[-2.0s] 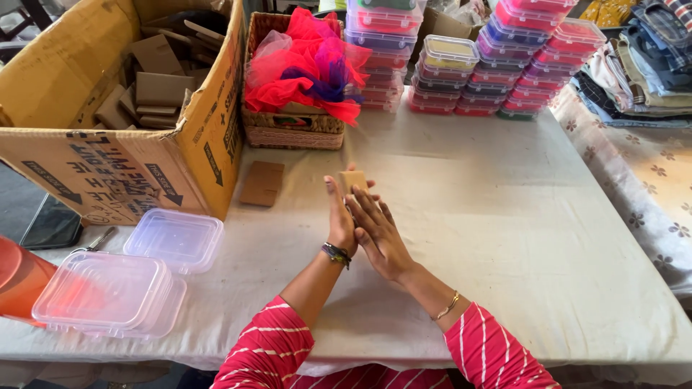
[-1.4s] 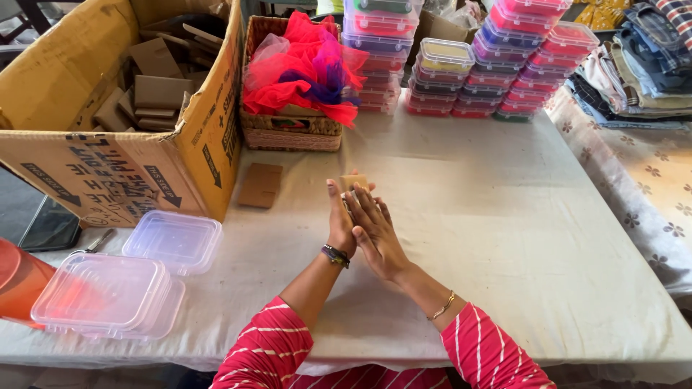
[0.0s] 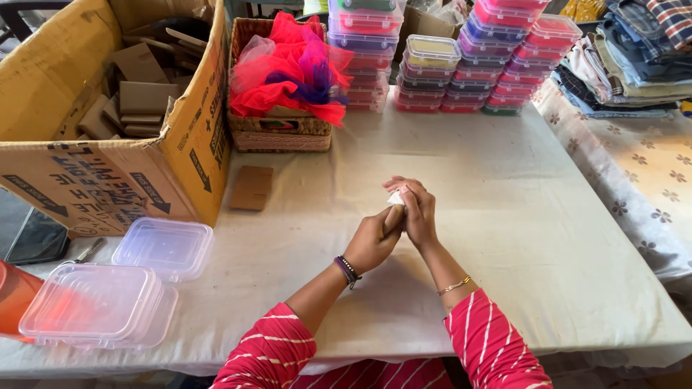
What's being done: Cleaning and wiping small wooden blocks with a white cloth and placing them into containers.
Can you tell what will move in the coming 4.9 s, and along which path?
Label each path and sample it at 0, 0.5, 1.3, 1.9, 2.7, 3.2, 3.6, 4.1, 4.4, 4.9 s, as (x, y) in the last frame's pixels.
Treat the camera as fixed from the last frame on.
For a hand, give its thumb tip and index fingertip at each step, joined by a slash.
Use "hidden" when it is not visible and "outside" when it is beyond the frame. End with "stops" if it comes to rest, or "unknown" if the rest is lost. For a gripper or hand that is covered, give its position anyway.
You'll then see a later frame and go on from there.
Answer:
brown rectangular block: (394, 219) (399, 226) (354, 193) (342, 189) (357, 195) (353, 194) (382, 228) (340, 191) (362, 206) (331, 189)
small white cloth: (396, 199) (402, 207) (350, 195) (348, 207) (359, 213) (357, 220) (381, 190) (368, 198) (386, 193) (366, 204)
left hand: (398, 225)/(396, 223) (403, 231)/(405, 228) (342, 185)/(362, 181) (322, 178)/(348, 173) (333, 179)/(359, 166) (325, 178)/(361, 167) (381, 201)/(395, 191) (337, 174)/(342, 177) (354, 183)/(359, 186) (316, 172)/(325, 174)
right hand: (402, 191)/(387, 192) (410, 184)/(394, 207) (362, 219)/(355, 194) (352, 226)/(342, 206) (357, 225)/(351, 199) (354, 228)/(350, 208) (385, 198)/(384, 182) (366, 201)/(362, 196) (377, 192)/(373, 191) (362, 203)/(359, 209)

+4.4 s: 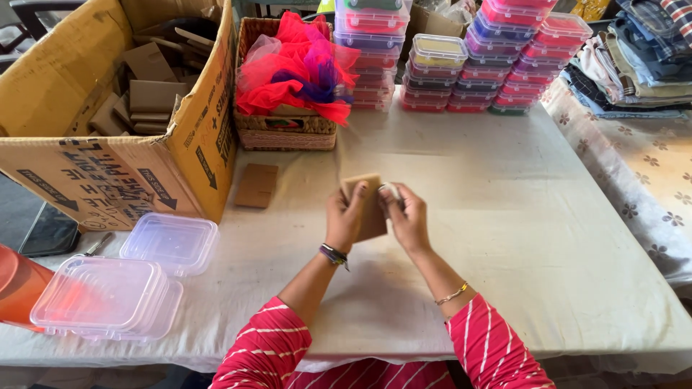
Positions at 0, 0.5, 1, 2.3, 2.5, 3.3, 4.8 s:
brown rectangular block: (365, 206) (334, 189) (355, 175) (388, 213) stops
brown rectangular block: (256, 185) (256, 185) (256, 185) (254, 174) (275, 173) (360, 194) (359, 196)
small white cloth: (389, 193) (370, 204) (387, 203) (358, 204) (361, 192) (367, 183) (368, 192)
left hand: (358, 183)/(363, 186) (320, 172)/(329, 174) (358, 180)/(361, 178) (276, 182)/(253, 162) (288, 176)/(274, 161) (342, 176)/(375, 177) (357, 186)/(368, 181)
right hand: (381, 193)/(377, 191) (366, 203)/(362, 209) (384, 195)/(377, 203) (365, 195)/(350, 203) (368, 190)/(359, 198) (371, 196)/(367, 182) (367, 201)/(370, 183)

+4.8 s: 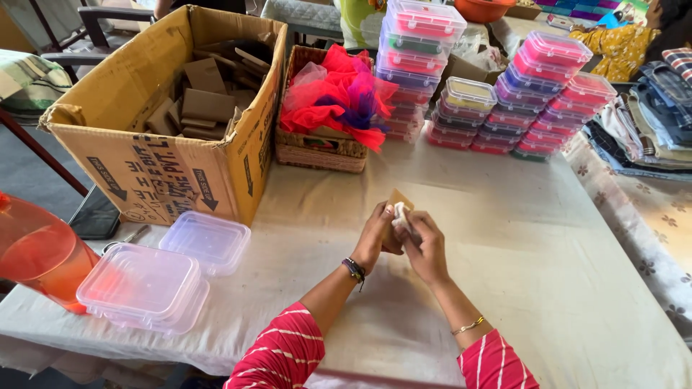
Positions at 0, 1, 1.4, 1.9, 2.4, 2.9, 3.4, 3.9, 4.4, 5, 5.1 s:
brown rectangular block: (396, 219) (403, 225) (402, 227) (402, 227) (408, 231) (404, 226) (404, 228) (401, 225) (401, 226) stops
small white cloth: (401, 217) (425, 207) (424, 213) (425, 214) (423, 216) (425, 215) (424, 218) (420, 217) (420, 218) (424, 219) (408, 222)
left hand: (392, 209)/(400, 206) (409, 245)/(414, 224) (403, 243)/(407, 230) (405, 240)/(404, 228) (411, 236)/(410, 222) (405, 237)/(407, 226) (403, 238)/(405, 225) (404, 237)/(405, 225) stops
right hand: (400, 225)/(404, 208) (418, 217)/(419, 203) (416, 222)/(417, 207) (420, 223)/(420, 208) (418, 220)/(422, 207) (422, 225)/(422, 209) (422, 228)/(421, 210) (415, 228)/(417, 209) (418, 230)/(417, 212) (422, 230)/(421, 210) (407, 234)/(407, 212)

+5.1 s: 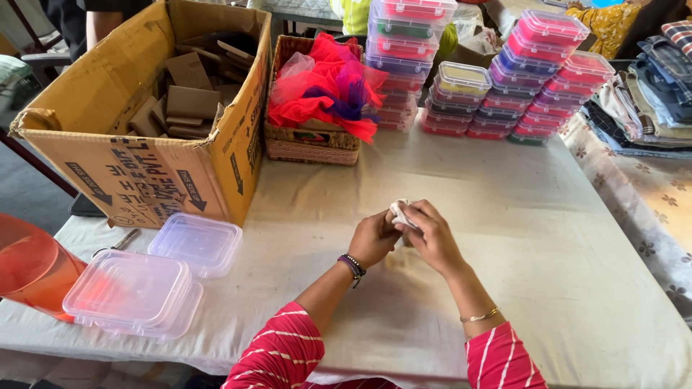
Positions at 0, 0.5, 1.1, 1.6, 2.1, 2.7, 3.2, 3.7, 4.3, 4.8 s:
brown rectangular block: (391, 221) (391, 218) (390, 224) (391, 223) (389, 222) (400, 220) (409, 218) (405, 214) (396, 218) (395, 225)
small white cloth: (400, 213) (403, 212) (397, 215) (400, 213) (402, 212) (418, 196) (430, 192) (432, 190) (420, 203) (418, 201)
left hand: (401, 230)/(401, 219) (399, 228)/(401, 217) (398, 232)/(396, 224) (396, 229)/(396, 219) (401, 227)/(405, 215) (387, 207)/(407, 197) (397, 218)/(409, 201) (401, 231)/(409, 200) (398, 215)/(397, 202) (397, 215)/(383, 194)
right hand: (400, 225)/(399, 203) (403, 223)/(400, 201) (401, 227)/(397, 205) (403, 225)/(398, 204) (405, 224)/(399, 200) (415, 213)/(414, 186) (423, 207)/(424, 186) (425, 203)/(425, 191) (415, 206)/(413, 212) (413, 202)/(404, 201)

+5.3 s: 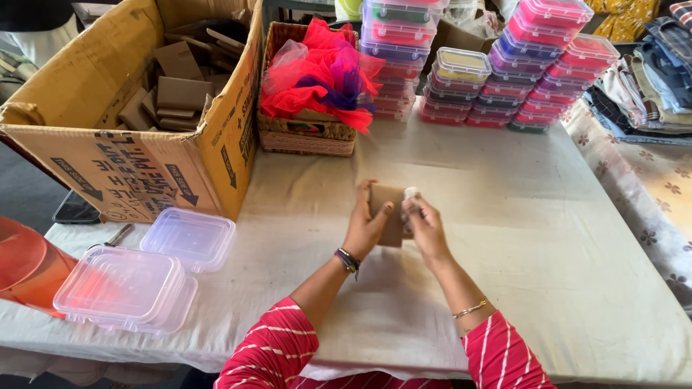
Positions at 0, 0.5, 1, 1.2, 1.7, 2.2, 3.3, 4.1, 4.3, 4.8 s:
brown rectangular block: (387, 215) (370, 198) (386, 212) (389, 211) (387, 218) (391, 216) (393, 215) (402, 198) (425, 186) (417, 186)
small white cloth: (410, 202) (396, 210) (408, 211) (410, 209) (407, 217) (412, 216) (413, 215) (422, 205) (442, 200) (435, 199)
black smartphone: (76, 210) (76, 210) (76, 210) (76, 210) (90, 214) (66, 201) (32, 179) hidden hidden hidden
left hand: (388, 203)/(372, 178) (372, 189)/(354, 168) (230, 294)/(181, 286) (36, 292)/(3, 273) (89, 218)/(80, 218) (69, 203)/(50, 204) (45, 194)/(25, 188) (208, 216)/(176, 184) (226, 252)/(193, 217) (361, 342)/(318, 309)
right hand: (404, 202)/(398, 207) (393, 208)/(391, 219) (402, 205)/(399, 212) (404, 204)/(401, 211) (402, 210)/(399, 215) (406, 209)/(404, 216) (407, 208)/(406, 216) (421, 197)/(415, 200) (442, 187)/(438, 198) (436, 186)/(431, 193)

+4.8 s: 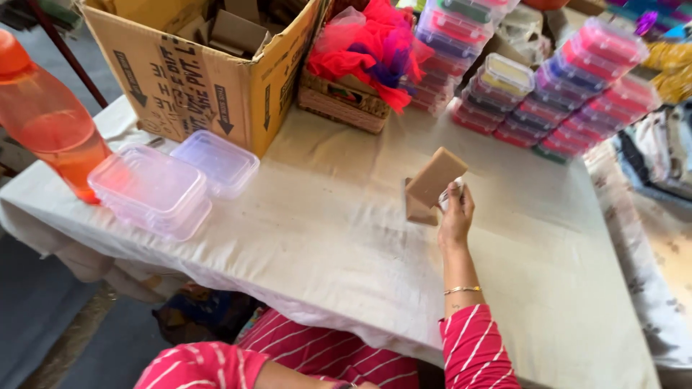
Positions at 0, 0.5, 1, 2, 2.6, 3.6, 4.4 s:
brown rectangular block: (436, 178) (411, 213) (409, 198) (416, 203) (403, 186) (417, 198) (411, 203)
small white cloth: (450, 194) (435, 207) (419, 189) (433, 193) (403, 208) (405, 195) (436, 191)
left hand: (351, 301)/(322, 258) (409, 215)/(406, 174) (410, 212)/(420, 196) (412, 218)/(426, 196) (392, 179)/(412, 178) (399, 184)/(421, 193) (405, 185)/(423, 182)
right hand: (454, 182)/(447, 188) (429, 206)/(426, 209) (423, 198)/(422, 176) (431, 200)/(432, 185) (404, 213)/(406, 195) (401, 215)/(401, 193) (428, 198)/(433, 181)

